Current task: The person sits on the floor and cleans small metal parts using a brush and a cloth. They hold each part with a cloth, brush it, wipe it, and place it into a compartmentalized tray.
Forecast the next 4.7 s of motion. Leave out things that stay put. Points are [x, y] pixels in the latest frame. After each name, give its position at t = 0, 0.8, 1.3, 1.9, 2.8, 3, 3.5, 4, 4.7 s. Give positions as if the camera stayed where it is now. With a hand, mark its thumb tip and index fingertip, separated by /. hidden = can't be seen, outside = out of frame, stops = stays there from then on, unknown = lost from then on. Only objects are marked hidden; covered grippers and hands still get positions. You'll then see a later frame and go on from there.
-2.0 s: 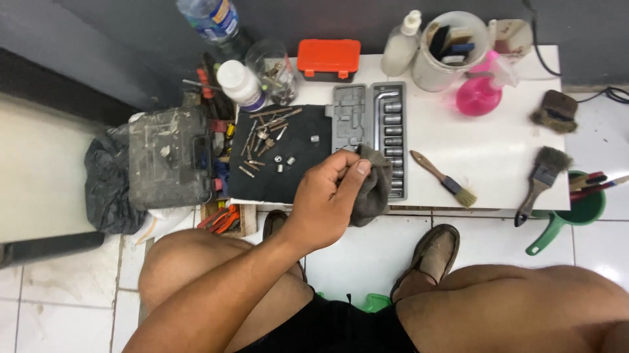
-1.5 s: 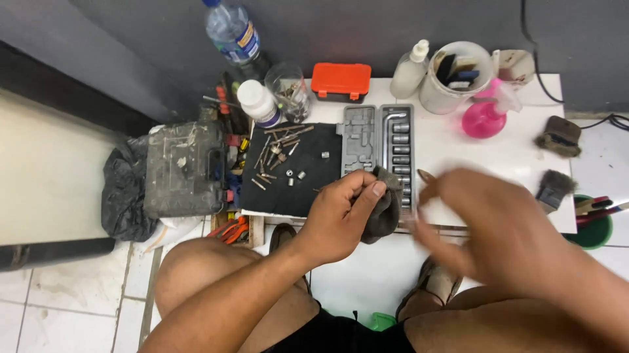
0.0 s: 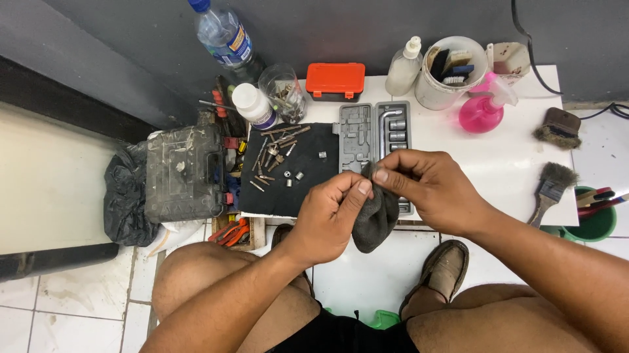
dark gray cloth: [375, 214] [379, 213] [404, 205] [371, 212] [374, 211] [372, 215] [373, 213] [374, 218] [369, 213]
small metal screwdriver bit: hidden [370, 174] [396, 155] hidden hidden hidden hidden hidden [383, 181]
left hand: [362, 178]/[374, 196] [365, 180]/[373, 193] [381, 217]/[373, 220] [370, 177]/[380, 183] [375, 193]/[374, 175] [377, 190]/[380, 190] [379, 190]/[386, 193] [384, 192]/[393, 202] [374, 184]/[382, 194]
right hand: [375, 167]/[369, 179] [382, 179]/[372, 169] [405, 157]/[398, 153] [391, 187]/[381, 182] [390, 185]/[388, 181] [388, 186]/[396, 190] [390, 180]/[401, 201] [386, 187]/[390, 186] [385, 186]/[388, 185]

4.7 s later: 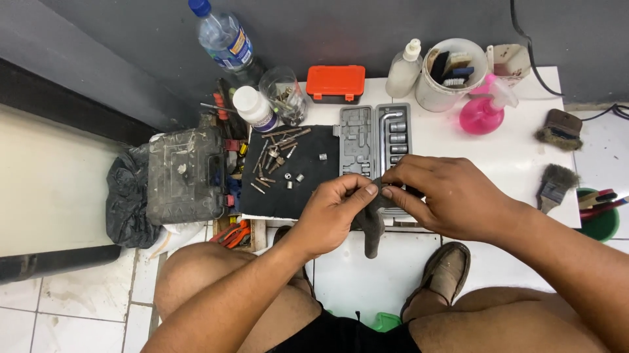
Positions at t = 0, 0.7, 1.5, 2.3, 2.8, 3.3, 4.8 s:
dark gray cloth: [371, 216] [377, 208] [388, 267] [328, 244] [329, 238] stops
small metal screwdriver bit: [384, 184] [387, 176] [390, 167] [357, 177] [353, 192] stops
left hand: [376, 187]/[384, 197] [376, 194]/[384, 206] [380, 251]/[379, 262] [361, 296]/[353, 294] [357, 295]/[355, 294] [353, 295]/[356, 290] [354, 287]/[356, 288]
right hand: [387, 189]/[389, 188] [398, 170]/[402, 201] [397, 174]/[393, 165] [360, 178]/[358, 174] [356, 193]/[357, 190] [351, 197]/[352, 192] [351, 192]/[354, 191]

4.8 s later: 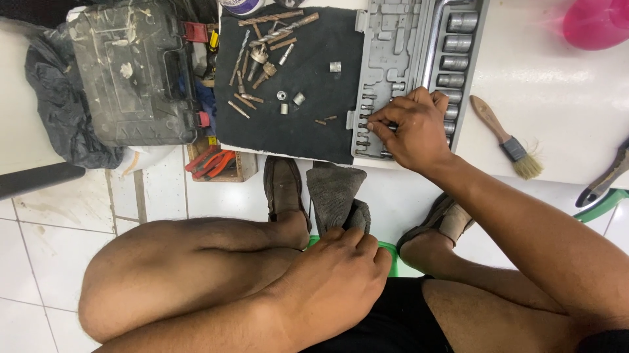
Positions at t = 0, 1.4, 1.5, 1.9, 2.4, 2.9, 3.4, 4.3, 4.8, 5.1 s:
dark gray cloth: [336, 198] [339, 199] [338, 199] [336, 199] [334, 195] [328, 192] [378, 202] [455, 242] [414, 216] [427, 221]
small metal screwdriver bit: [331, 118] [331, 118] [331, 118] [331, 118] [334, 110] [336, 102] [339, 92] [443, 212] hidden hidden
left hand: [367, 268]/[367, 267] [367, 266]/[368, 271] [369, 264]/[369, 268] [367, 259]/[368, 264] [365, 264]/[370, 268] [364, 256]/[370, 253] [388, 215]/[377, 235] [427, 229]/[434, 226] [390, 185]/[394, 193] [397, 221]/[405, 211]
right hand: [368, 122]/[372, 121] [380, 110]/[372, 116] [369, 120]/[374, 112] [370, 121]/[373, 115] [323, 128]/[326, 115] [332, 123]/[332, 117] [345, 92]/[339, 94] [456, 207]/[436, 204] [461, 233]/[442, 232] [488, 215]/[469, 214]

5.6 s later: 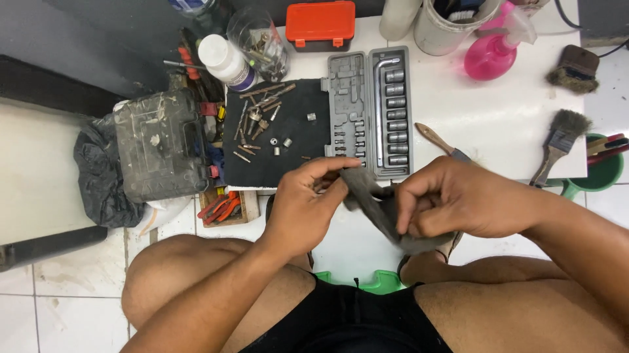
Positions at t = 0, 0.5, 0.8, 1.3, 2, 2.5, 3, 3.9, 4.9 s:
dark gray cloth: [381, 208] [371, 197] [357, 207] [362, 199] [372, 176] [364, 191] [345, 202] [344, 199] [348, 197]
small wooden-handled paintbrush: [444, 146] [444, 146] [444, 146] [444, 146] [444, 146] [444, 146] [467, 99] [420, 173] [413, 185]
small metal screwdriver bit: hidden hidden hidden [384, 172] [366, 163] [355, 158] [343, 152] [342, 147] [347, 150]
left hand: [344, 180]/[359, 162] [368, 190]/[358, 171] [365, 182]/[371, 170] [364, 178]/[377, 170] [375, 184]/[377, 184] [348, 168]/[356, 174] [339, 162]/[349, 176] [339, 152]/[347, 161] [348, 152]/[348, 160]
right hand: [417, 231]/[403, 237] [389, 192]/[385, 182] [384, 178]/[382, 169] [391, 170]/[396, 167] [376, 181]/[379, 179] [444, 163]/[453, 145] [451, 113]/[453, 112] [392, 179]/[400, 165] [389, 190]/[389, 174]

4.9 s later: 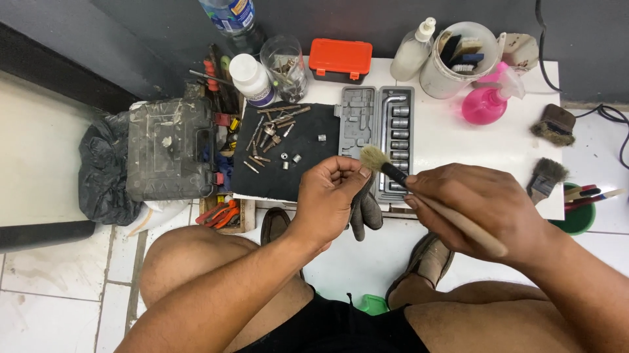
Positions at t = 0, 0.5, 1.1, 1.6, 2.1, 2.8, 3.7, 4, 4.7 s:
dark gray cloth: [365, 210] [365, 210] [364, 211] [363, 202] stops
small wooden-handled paintbrush: [430, 201] [441, 199] [427, 203] [424, 203] [447, 200] [453, 198] [431, 206] [441, 204] [453, 200]
small metal screwdriver bit: [369, 168] [367, 162] [367, 167] [362, 163] [367, 158] [365, 157] [356, 158] [359, 159] [366, 161]
left hand: [369, 170]/[368, 177] [366, 167]/[365, 173] [367, 169]/[363, 176] [361, 167]/[366, 177] [360, 164]/[366, 180] [358, 162]/[367, 180] [354, 161]/[363, 174] [354, 159]/[363, 175] [363, 167]/[365, 176]
right hand: [410, 203]/[412, 189] [420, 199]/[425, 187] [404, 204]/[410, 193] [407, 204]/[413, 198] [426, 196]/[429, 183] [429, 196]/[434, 182] [412, 207]/[410, 188] [415, 208]/[423, 190] [426, 199]/[439, 186]

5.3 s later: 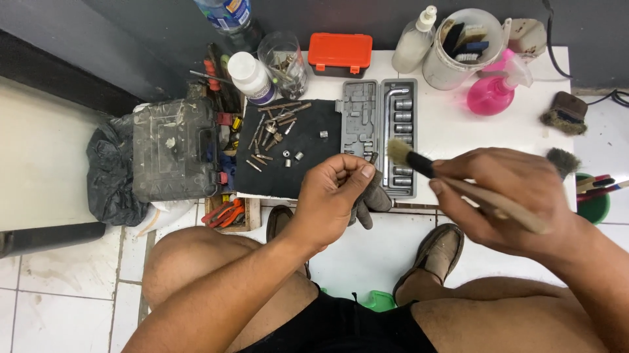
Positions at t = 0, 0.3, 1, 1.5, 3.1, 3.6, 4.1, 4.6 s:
dark gray cloth: [371, 198] [374, 199] [375, 201] [371, 209] hidden hidden [307, 195] [327, 200]
small wooden-handled paintbrush: [464, 185] [472, 184] [531, 153] outside [543, 211] [582, 210] outside [623, 221]
small metal screwdriver bit: [374, 159] [380, 171] [385, 171] [354, 177] hidden hidden [280, 162] [305, 160]
left hand: [371, 169]/[375, 178] [377, 175]/[375, 180] [376, 182]/[374, 179] [350, 185]/[346, 183] unknown
right hand: [433, 187]/[444, 175] [442, 186]/[452, 171] [499, 155]/[505, 142] outside [538, 214]/[538, 213] [579, 207]/[574, 211] outside [623, 225]/[610, 219]

